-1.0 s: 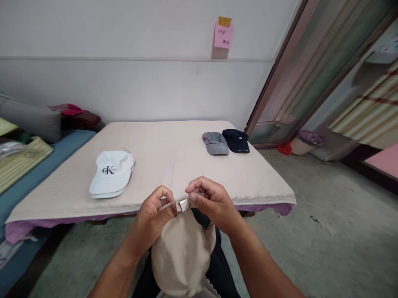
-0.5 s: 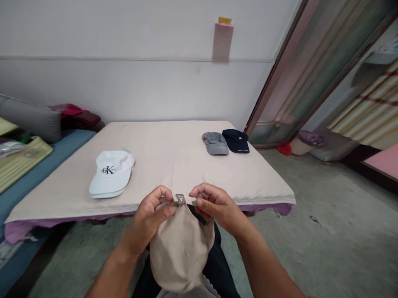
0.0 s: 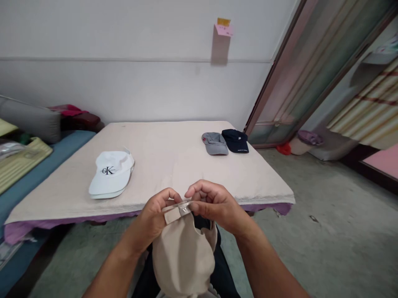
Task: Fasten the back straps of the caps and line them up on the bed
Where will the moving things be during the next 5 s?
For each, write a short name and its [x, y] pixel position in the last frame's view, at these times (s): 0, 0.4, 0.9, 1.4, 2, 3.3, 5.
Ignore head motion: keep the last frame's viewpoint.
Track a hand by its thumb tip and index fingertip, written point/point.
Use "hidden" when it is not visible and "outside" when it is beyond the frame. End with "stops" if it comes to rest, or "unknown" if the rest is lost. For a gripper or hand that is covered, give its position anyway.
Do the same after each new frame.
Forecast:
beige cap: [183, 252] [182, 253] [182, 255] [182, 253] [183, 258] [184, 262] [165, 233]
left hand: [185, 209]/[181, 206] [185, 212]/[181, 211] [185, 212]/[180, 213] [183, 206]/[178, 210] [179, 208]/[173, 214] [181, 211]/[183, 209] unknown
right hand: [192, 205]/[189, 198] [192, 206]/[188, 201] [189, 211]/[184, 204] [191, 204]/[198, 214] [189, 206]/[194, 214] [183, 213]/[179, 207] [181, 187]/[183, 188]

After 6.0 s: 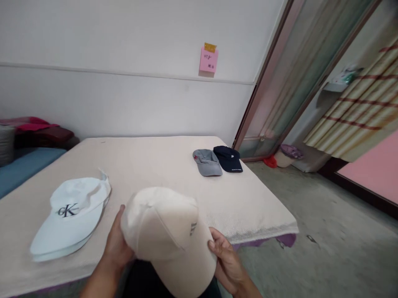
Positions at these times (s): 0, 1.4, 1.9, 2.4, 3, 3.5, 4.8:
beige cap: [169, 237] [183, 164] stops
white CK cap: [72, 214] [72, 214] [72, 214] [71, 213] [74, 207] [129, 213] outside
left hand: [133, 207]/[144, 208] [99, 233]/[99, 234] [40, 255]/[38, 258] [45, 246]/[31, 253] [52, 230]/[47, 231] [110, 262]/[113, 247] outside/[117, 291]
right hand: [211, 242]/[200, 232] [192, 201]/[192, 200] [191, 202]/[190, 200] [191, 203]/[190, 201] [190, 203]/[190, 201] [178, 217]/[171, 222] outside/[196, 291]

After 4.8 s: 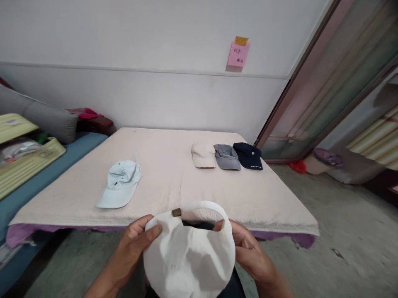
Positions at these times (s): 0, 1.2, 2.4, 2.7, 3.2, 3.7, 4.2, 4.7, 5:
white CK cap: [189, 255] [192, 285] [185, 289] [186, 291] [181, 290] [179, 289] [180, 291] [184, 296] [175, 290]
left hand: [160, 226]/[161, 225] [178, 234]/[180, 231] [178, 231]/[177, 236] [179, 233]/[177, 240] [177, 230]/[175, 231] [175, 231]/[175, 229] [175, 233]/[176, 237] [184, 244]/[182, 239] [171, 228]/[172, 237]
right hand: [225, 247]/[217, 234] [226, 229]/[223, 242] [204, 243]/[205, 250] [201, 237]/[199, 242] [198, 234]/[203, 244] [196, 233]/[201, 242] [196, 238]/[201, 246] [187, 243]/[179, 227] [199, 227]/[188, 225]

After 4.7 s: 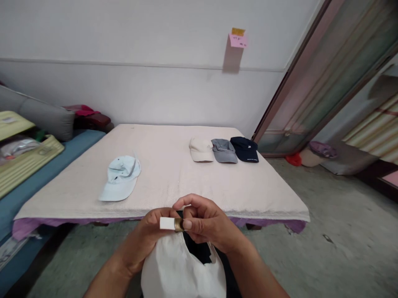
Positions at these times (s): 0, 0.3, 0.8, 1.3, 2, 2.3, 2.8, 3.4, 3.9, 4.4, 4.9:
white CK cap: [182, 267] [174, 263] [178, 265] [175, 266] [176, 266] [176, 266] [178, 269] [179, 270] [183, 271] stops
left hand: [182, 225]/[180, 221] [169, 211]/[171, 219] [173, 215]/[174, 218] [174, 216]/[171, 219] [172, 214]/[172, 219] [173, 212]/[173, 219] [183, 228]/[179, 220] [172, 215]/[168, 224] [178, 232]/[172, 224] [183, 231]/[176, 227] [182, 238]/[182, 232]
right hand: [183, 222]/[176, 210] [194, 210]/[185, 210] [192, 220]/[188, 212] [190, 222]/[189, 219] [187, 225]/[187, 224] [186, 223]/[190, 225] [180, 227]/[177, 217] [185, 221]/[182, 216] [193, 222]/[191, 214] [186, 226]/[184, 217] [184, 229]/[184, 219]

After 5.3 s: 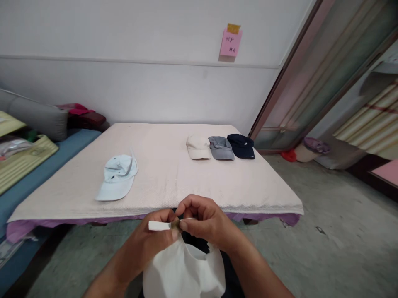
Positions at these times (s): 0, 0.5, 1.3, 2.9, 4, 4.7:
white CK cap: [184, 267] [184, 266] [181, 272] [218, 206] hidden [254, 175]
left hand: [182, 228]/[181, 228] [181, 223]/[179, 222] [173, 220]/[171, 226] [188, 176]/[194, 170] [183, 209]/[184, 206] [156, 217]/[154, 218]
right hand: [178, 224]/[179, 216] [180, 219]/[184, 216] [181, 220]/[182, 215] [269, 232]/[258, 221] unknown

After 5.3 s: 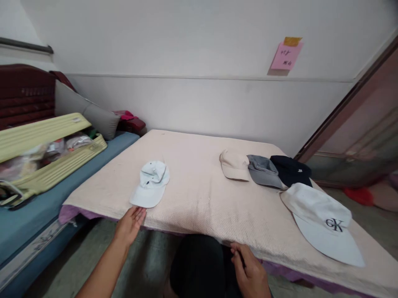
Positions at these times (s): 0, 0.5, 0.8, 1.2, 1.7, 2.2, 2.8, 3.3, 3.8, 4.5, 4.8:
light blue cap: [150, 183] [158, 185] [192, 207] [235, 247] [220, 266] [213, 262] outside outside outside outside outside
left hand: [138, 208]/[138, 205] [149, 207]/[149, 198] [179, 243]/[176, 227] unknown
right hand: [235, 253]/[229, 250] [234, 254]/[229, 252] [244, 237]/[229, 236] [277, 247]/[260, 223] outside/[245, 285] [254, 249]/[252, 256] outside/[262, 270] outside/[331, 268] outside outside/[327, 284] outside/[321, 292]

